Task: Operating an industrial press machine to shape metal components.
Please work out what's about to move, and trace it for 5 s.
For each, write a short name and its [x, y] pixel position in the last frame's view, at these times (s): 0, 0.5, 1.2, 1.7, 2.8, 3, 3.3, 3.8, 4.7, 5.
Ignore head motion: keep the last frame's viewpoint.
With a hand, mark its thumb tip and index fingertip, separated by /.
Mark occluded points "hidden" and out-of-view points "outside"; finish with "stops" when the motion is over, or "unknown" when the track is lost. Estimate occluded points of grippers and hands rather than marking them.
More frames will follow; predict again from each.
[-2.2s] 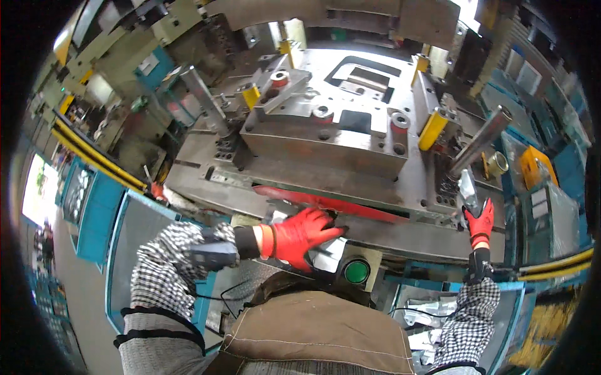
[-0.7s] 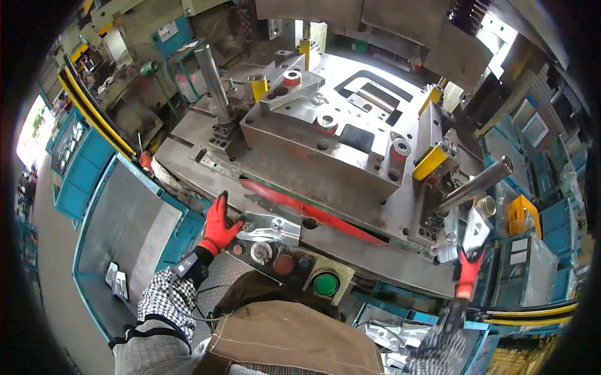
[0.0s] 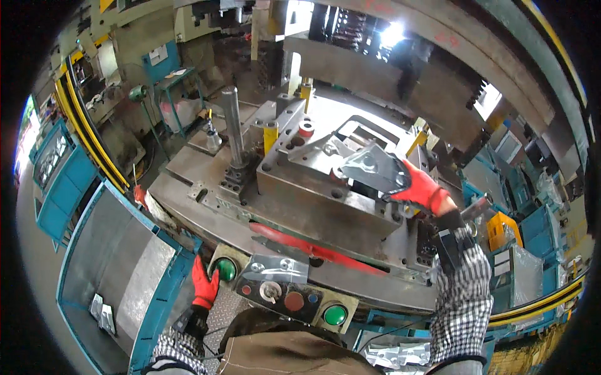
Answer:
stamped silver metal bracket: [375, 169] [343, 159] [349, 161] [349, 161] [349, 161] [349, 161] [349, 161] [349, 161] [374, 187] [305, 299]
left hand: [215, 271]/[197, 255] [178, 295]/[161, 284] [224, 274]/[207, 256] [228, 275]/[213, 258] [229, 273]/[211, 256] [227, 272]/[211, 255] [224, 270]/[213, 255] [323, 178]/[338, 152] [350, 208]/[394, 168] [295, 316]/[336, 297]
right hand: [389, 201]/[396, 158] [359, 170]/[356, 153] [357, 299]/[360, 290] [326, 326]/[347, 316] [330, 321]/[350, 311] [332, 317]/[356, 308] [330, 317]/[354, 308] [332, 321]/[352, 311] [400, 323]/[411, 319] [432, 270]/[452, 260]

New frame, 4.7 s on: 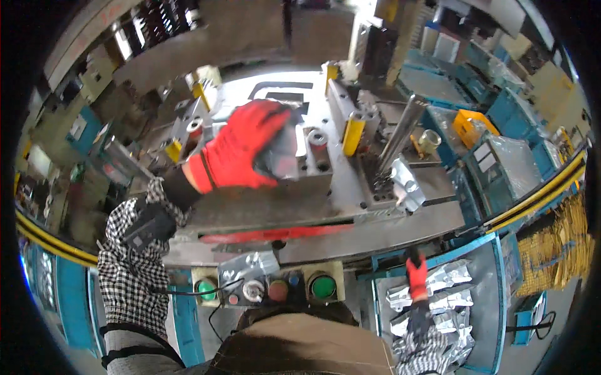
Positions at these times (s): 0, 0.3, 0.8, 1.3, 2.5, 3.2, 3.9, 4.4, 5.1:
stamped silver metal bracket: [280, 150] [281, 287] [258, 267] [246, 268] stops
stamped silver metal bracket: [407, 185] [408, 178] [407, 168] [408, 168] [274, 127] [266, 130] stops
left hand: [268, 182]/[288, 120] [284, 305]/[310, 272] [268, 280]/[270, 247] [231, 276]/[208, 254] [231, 271]/[208, 256] [199, 304]/[181, 298] [216, 288]/[205, 279] [216, 288]/[200, 280] [215, 286]/[199, 278]
right hand: [404, 260]/[414, 252] [410, 195]/[427, 177] [410, 187]/[419, 166] [409, 192]/[420, 164] [309, 149]/[295, 108] [273, 130]/[273, 115] [346, 285]/[356, 271] [333, 284]/[353, 269] [333, 281]/[351, 266]

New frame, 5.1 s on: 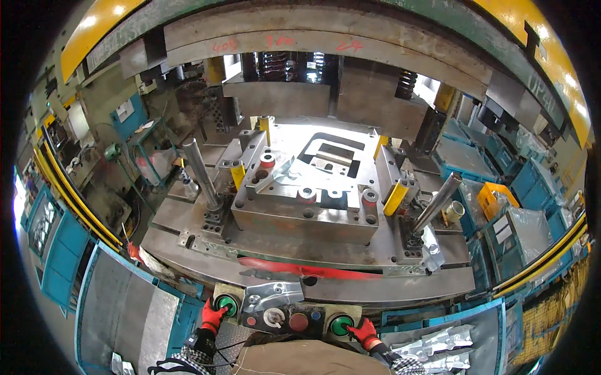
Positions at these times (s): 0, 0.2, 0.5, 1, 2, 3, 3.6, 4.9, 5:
stamped silver metal bracket: [319, 180] [319, 180] [319, 180] [319, 180] [319, 180] [329, 256] [280, 296] [274, 296] [274, 296]
stamped silver metal bracket: [432, 248] [432, 248] [432, 248] [432, 248] [432, 248] [432, 251] [433, 234] [318, 172] [317, 172]
left hand: [226, 306]/[211, 294] [225, 308]/[214, 294] [225, 309]/[213, 296] [225, 309]/[214, 295] [262, 215]/[269, 185] [302, 286]/[333, 231] [288, 314]/[293, 281] [249, 302]/[242, 288] [247, 304]/[241, 289]
right hand: [342, 327]/[362, 317] [341, 330]/[356, 318] [340, 331]/[358, 320] [340, 331]/[359, 319] [345, 328]/[356, 320] [432, 282]/[447, 271] [428, 256]/[442, 233] [343, 188]/[335, 157] [340, 186]/[331, 157]

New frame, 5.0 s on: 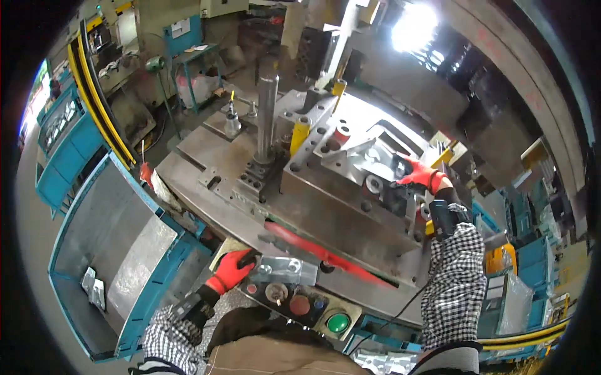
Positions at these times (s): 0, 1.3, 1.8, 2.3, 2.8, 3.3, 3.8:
stamped silver metal bracket: [377, 162] [377, 170] [377, 170] [377, 170] [377, 170] [383, 172] [414, 158]
left hand: [251, 267]/[249, 249] [221, 261]/[215, 245] [222, 259]/[212, 239] [219, 258]/[211, 242] [216, 253]/[217, 236] [379, 188]/[403, 158] [395, 181]/[427, 139]
right hand: [394, 186]/[394, 152] [323, 323]/[348, 318] [323, 322]/[346, 315] [321, 319]/[344, 314] [321, 318]/[342, 314] [327, 333]/[342, 329] [374, 345]/[384, 343]

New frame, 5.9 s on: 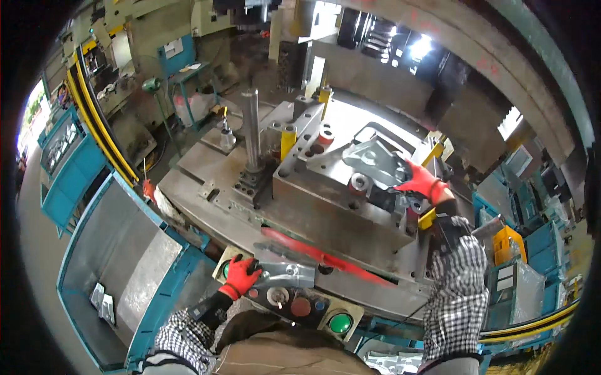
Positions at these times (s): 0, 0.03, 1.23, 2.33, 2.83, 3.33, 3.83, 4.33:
stamped silver metal bracket: [376, 161] [374, 162] [369, 173] [369, 173] [369, 173] [372, 171] [381, 169] [324, 301]
left hand: [259, 271]/[252, 259] [259, 272]/[252, 259] [224, 273]/[217, 260] [222, 267]/[215, 254] [221, 258]/[215, 248] [365, 177]/[379, 149] [369, 184]/[391, 158] [299, 316]/[340, 283]
right hand: [392, 190]/[396, 152] [390, 188]/[392, 152] [334, 330]/[351, 321] [325, 322]/[348, 317] [326, 321]/[348, 315] [333, 330]/[349, 323] [361, 362]/[364, 357] [434, 285]/[457, 272]

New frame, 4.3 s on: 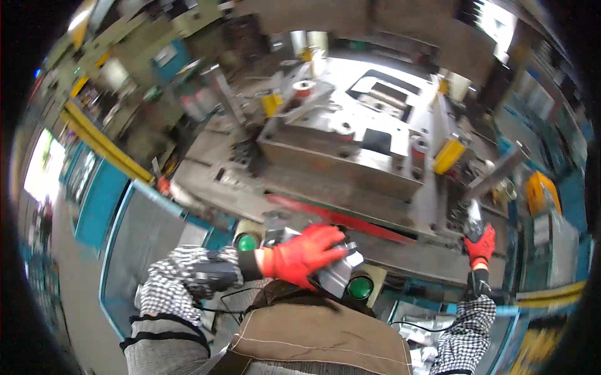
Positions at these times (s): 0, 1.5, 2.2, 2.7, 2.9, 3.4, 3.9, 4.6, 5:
stamped silver metal bracket: [329, 264] [296, 240] stops
stamped silver metal bracket: [474, 220] [426, 256] [381, 110] [370, 116] [361, 115] stops
left hand: [308, 284]/[345, 243] [274, 245]/[262, 224] [291, 249]/[276, 229] [286, 243]/[271, 222] [269, 235]/[250, 217] [271, 239]/[253, 230] [266, 243]/[256, 236] [248, 241]/[243, 231] [247, 219]/[248, 212]
right hand: [466, 239]/[489, 223] [429, 308]/[443, 246] [399, 127]/[388, 103] [384, 119]/[391, 98] [378, 232]/[388, 210] [307, 256]/[314, 234] [361, 273]/[369, 258] [359, 284]/[378, 272] [357, 284]/[375, 272]

